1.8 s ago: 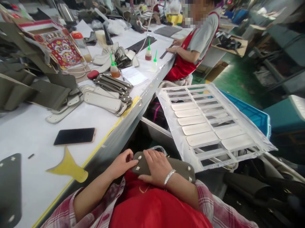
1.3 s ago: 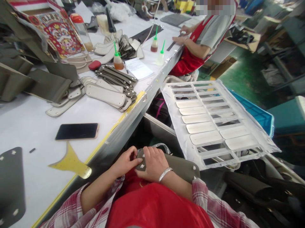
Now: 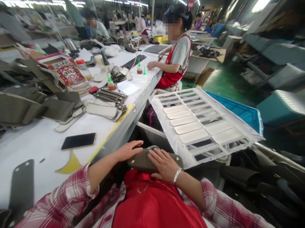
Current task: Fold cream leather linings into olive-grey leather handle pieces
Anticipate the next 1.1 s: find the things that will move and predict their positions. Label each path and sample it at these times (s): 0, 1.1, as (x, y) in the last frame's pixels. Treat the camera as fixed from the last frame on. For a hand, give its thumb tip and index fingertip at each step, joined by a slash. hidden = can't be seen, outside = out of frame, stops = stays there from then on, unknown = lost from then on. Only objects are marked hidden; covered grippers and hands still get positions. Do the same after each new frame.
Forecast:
left hand: (141, 154)/(144, 146) (125, 166)/(126, 154)

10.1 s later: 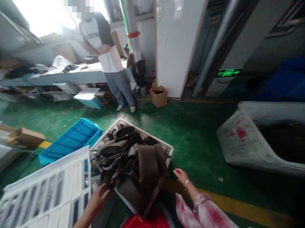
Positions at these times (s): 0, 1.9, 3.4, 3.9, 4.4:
white plastic bin with red markings: (267, 138) (236, 129) (233, 133) stops
bunch of olive-grey leather handbags: (141, 168) (141, 168) (148, 150) (168, 140) (211, 121)
left hand: (107, 193)/(107, 187) (185, 118)/(181, 113) unknown
right hand: (173, 171)/(173, 172) (233, 147)/(235, 148) (150, 160)/(151, 153) unknown

